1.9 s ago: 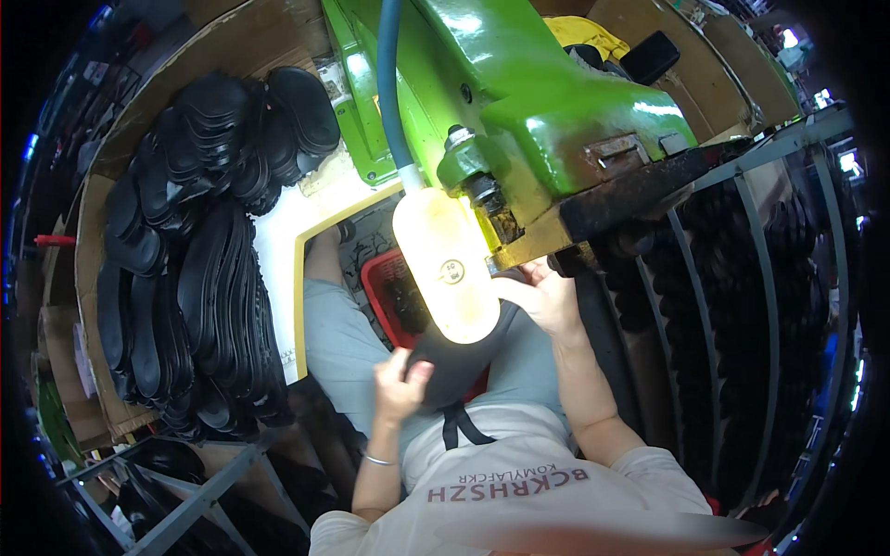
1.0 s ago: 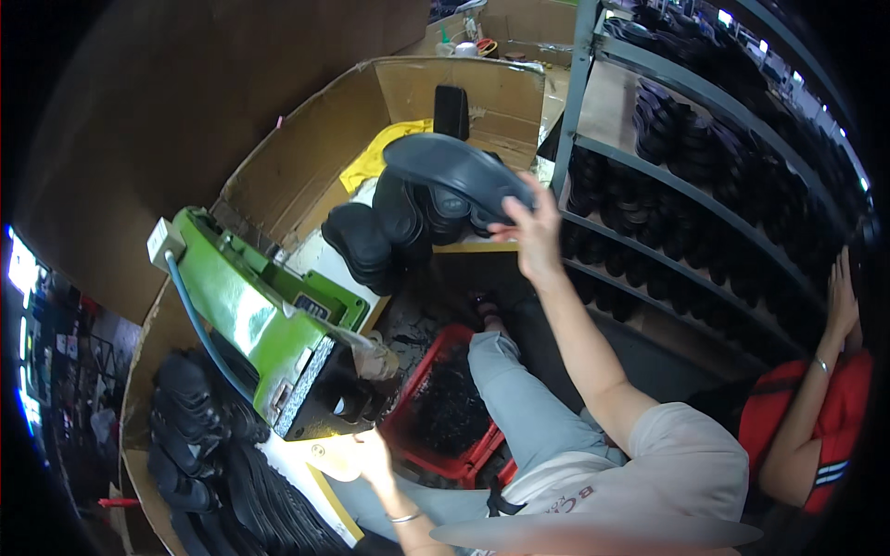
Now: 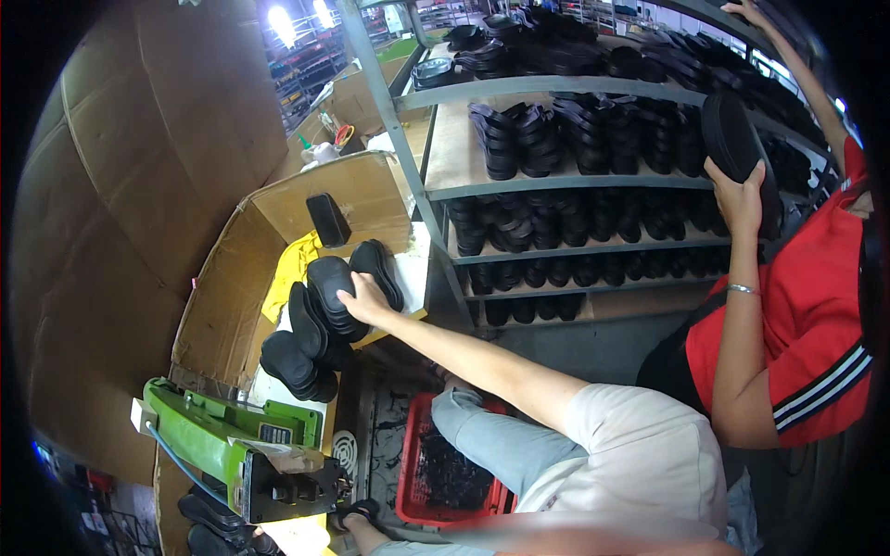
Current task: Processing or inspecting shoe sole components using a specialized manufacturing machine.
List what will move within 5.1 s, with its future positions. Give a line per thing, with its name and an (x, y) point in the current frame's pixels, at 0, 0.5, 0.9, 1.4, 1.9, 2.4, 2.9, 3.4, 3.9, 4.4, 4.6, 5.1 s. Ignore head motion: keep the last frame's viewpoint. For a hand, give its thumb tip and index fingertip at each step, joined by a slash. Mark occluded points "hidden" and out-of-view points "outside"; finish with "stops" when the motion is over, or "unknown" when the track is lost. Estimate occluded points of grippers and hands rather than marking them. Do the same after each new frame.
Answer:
black shoe sole: hidden (268, 554) (426, 510) (446, 471) (431, 440) (409, 531) (407, 437) (413, 512) (403, 438) (411, 515) (414, 523) (454, 468)
left hand: (281, 471)/(272, 475) outside (377, 529)/(347, 541) (398, 473)/(397, 469) (392, 487)/(383, 491) outside (394, 500)/(378, 502) (384, 544)/(374, 552) (396, 497)/(378, 502) (382, 554)/outside outside (397, 481)/(395, 483)
right hand: (338, 296)/(353, 277) (408, 411)/(397, 399) (474, 495)/(450, 486) (486, 489)/(463, 477) (395, 382)/(388, 367) (385, 477)/(372, 466) (380, 384)/(374, 373) (379, 449)/(373, 438) (371, 386)/(364, 369) (381, 459)/(381, 446) (378, 493)/(369, 478) (503, 491)/(488, 482)

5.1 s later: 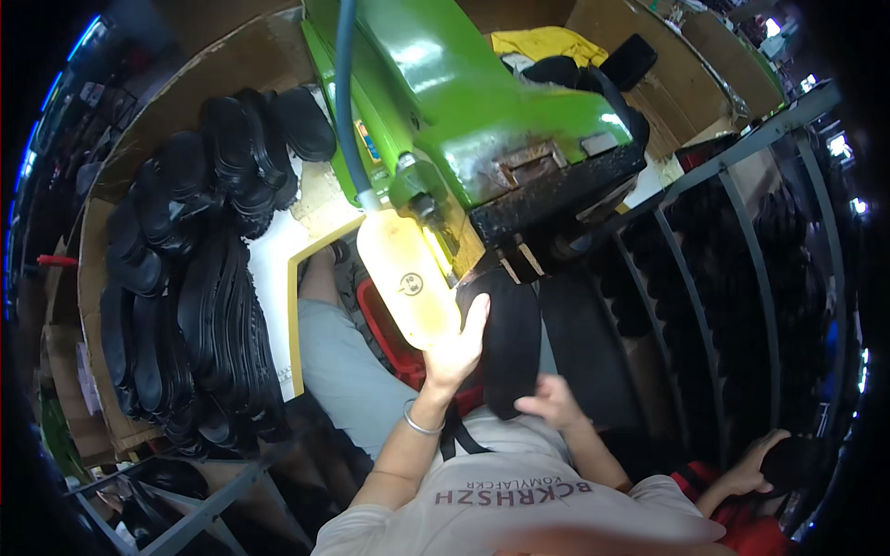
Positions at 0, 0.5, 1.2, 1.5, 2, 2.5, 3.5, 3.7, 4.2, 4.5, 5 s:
black shoe sole: (509, 341) (506, 309) (476, 337) (487, 346) (571, 90) hidden hidden hidden hidden hidden hidden
black shoe sole: (305, 124) (305, 124) (305, 124) (304, 122) (304, 120) (304, 118) (508, 329) (508, 336) (509, 303) (455, 330) (487, 337)
left hand: (471, 298)/(466, 298) (439, 321)/(421, 295) (474, 345)/(460, 321) (455, 324)/(437, 307) (366, 257)/(355, 249) (330, 158)/(319, 155) (494, 307)/(491, 301) (479, 288)/(474, 289) (442, 307)/(432, 293) (387, 351)/(382, 338) (474, 304)/(468, 287)
right hand: (517, 404)/(510, 379) (575, 258)/(570, 249) (470, 303)/(502, 276) (472, 317)/(479, 288) (602, 147)/(622, 125) (506, 193)/(505, 176) (492, 388)/(485, 352) (500, 400)/(490, 366) (576, 270)/(582, 249) (523, 281)/(526, 254) (486, 325)/(487, 299)

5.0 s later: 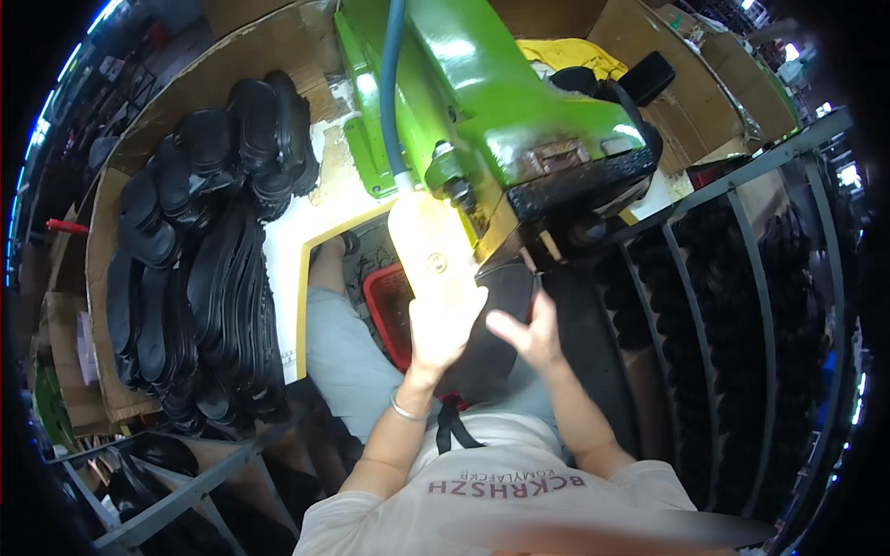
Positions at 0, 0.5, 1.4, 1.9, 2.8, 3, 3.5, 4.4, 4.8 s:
black shoe sole: (494, 331) (504, 328) (481, 308) (507, 295) (493, 313) (492, 325) (482, 321) (629, 89) (627, 116)
left hand: (483, 300)/(478, 283) (487, 290)/(483, 286) (399, 315)/(389, 294) (453, 311)/(441, 288) (481, 326)/(471, 306) (480, 316)/(472, 298) (476, 308)/(472, 283) (278, 177)/(270, 168) (270, 153)/(256, 154)
right hand: (492, 320)/(495, 296) (487, 396)/(482, 367) (552, 251)/(549, 234) (571, 244)/(575, 230) (496, 301)/(513, 286) (502, 284)/(520, 272) (510, 287)/(524, 277) (658, 151)/(691, 137) (569, 159)/(596, 149)

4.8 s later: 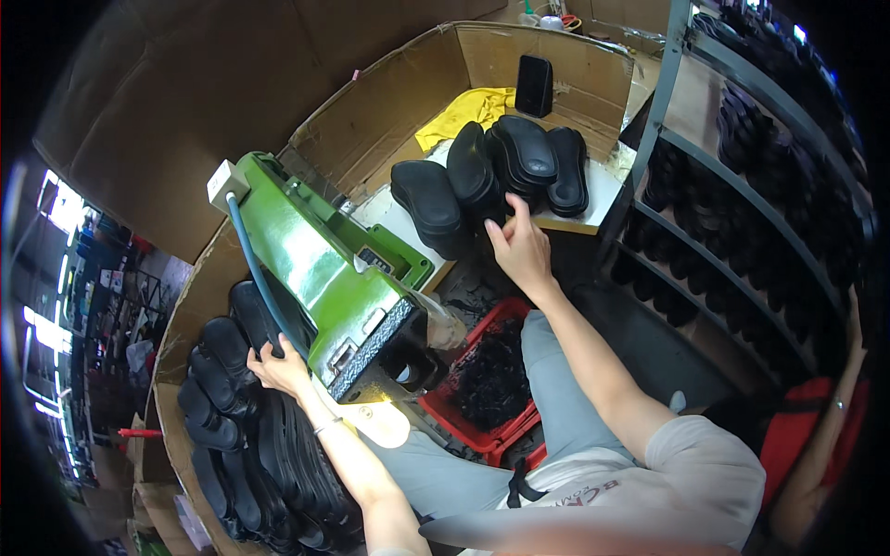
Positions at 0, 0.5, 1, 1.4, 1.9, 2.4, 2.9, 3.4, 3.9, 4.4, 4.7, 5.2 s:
black shoe sole: (256, 317) (278, 322) (416, 448) (504, 399) (521, 386) (475, 392) (448, 432) (485, 411) (500, 401) (500, 408) (519, 388) (477, 383)
left hand: (278, 339)/(269, 344) (327, 354)/(297, 357) (400, 425)/(345, 434) (499, 377)/(500, 372) (490, 382)/(476, 370) (439, 411)/(417, 399) (455, 454)/(445, 444) (465, 409)/(455, 402) (479, 381)/(470, 383) (479, 400)/(459, 394) (483, 398)/(464, 386) (457, 403)/(441, 391)
right hand: (494, 227)/(512, 201) (495, 361)/(495, 351) (496, 417)/(490, 355) (529, 436)/(518, 411) (595, 386)/(596, 358) (538, 330)/(540, 306) (467, 382)/(457, 354) (539, 452)/(535, 435) (551, 440)/(540, 417) (561, 445)/(549, 420) (600, 379)/(597, 361) (527, 289)/(526, 277)

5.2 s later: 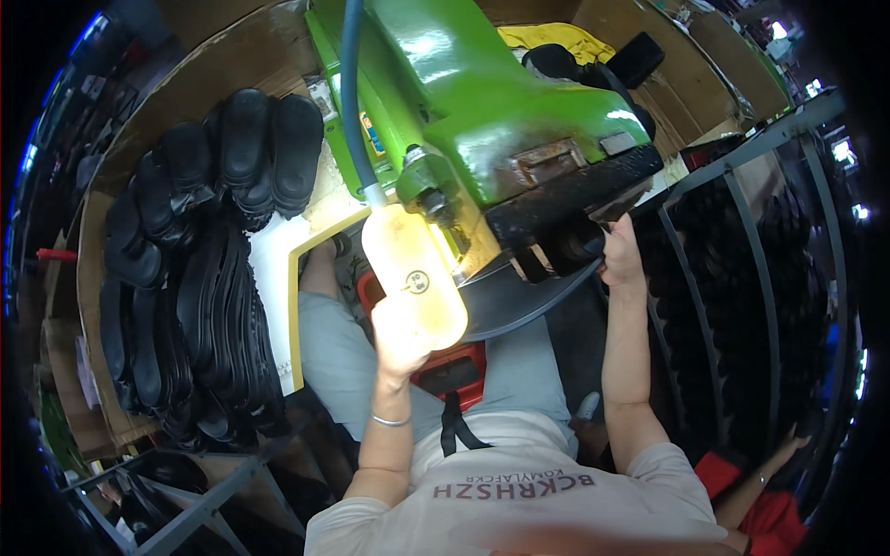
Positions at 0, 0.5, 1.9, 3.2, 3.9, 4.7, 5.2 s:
black shoe sole: (517, 296) (407, 342) (676, 139) (650, 132) stops
black shoe sole: (295, 153) (295, 153) (295, 153) (517, 345) (557, 297) (504, 288) (489, 304)
left hand: (452, 310)/(440, 287) (364, 363)/(354, 351) (270, 235)/(249, 229) (517, 311)/(511, 292) (496, 306)/(486, 290) (477, 304)/(460, 294) (412, 318)/(397, 296)
right hand: (582, 223)/(582, 211) (467, 296)/(468, 275) (630, 165)/(657, 167) (511, 403)/(504, 382) (615, 277)/(615, 253) (614, 218)/(622, 206) (564, 233)/(575, 224)

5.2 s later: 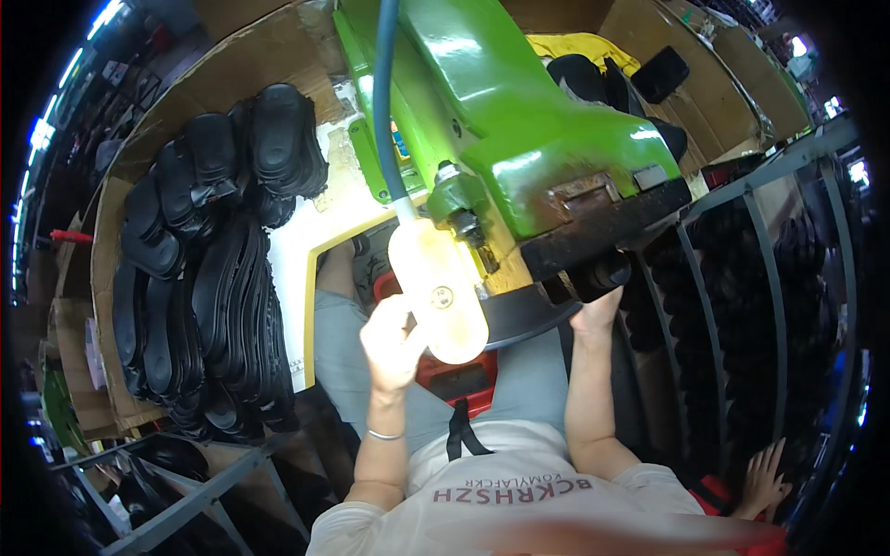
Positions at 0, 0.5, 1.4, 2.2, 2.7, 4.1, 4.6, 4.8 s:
black shoe sole: (508, 317) (526, 287) (534, 283) (524, 298) (426, 343) (539, 288) (540, 296) (526, 295)
left hand: (428, 324)/(415, 301) (499, 314)/(475, 291) (512, 303)/(475, 272) (476, 305)/(448, 287) (366, 341)/(361, 320) (477, 317)/(466, 302) (489, 310)/(462, 292) (455, 316)/(443, 305)
right hand: (585, 249)/(595, 240) (633, 233)/(642, 214) (647, 223)/(664, 208) (613, 222)/(626, 206) (514, 287)/(532, 257) (636, 238)/(647, 223) (635, 214)/(650, 200) (627, 232)/(640, 214)

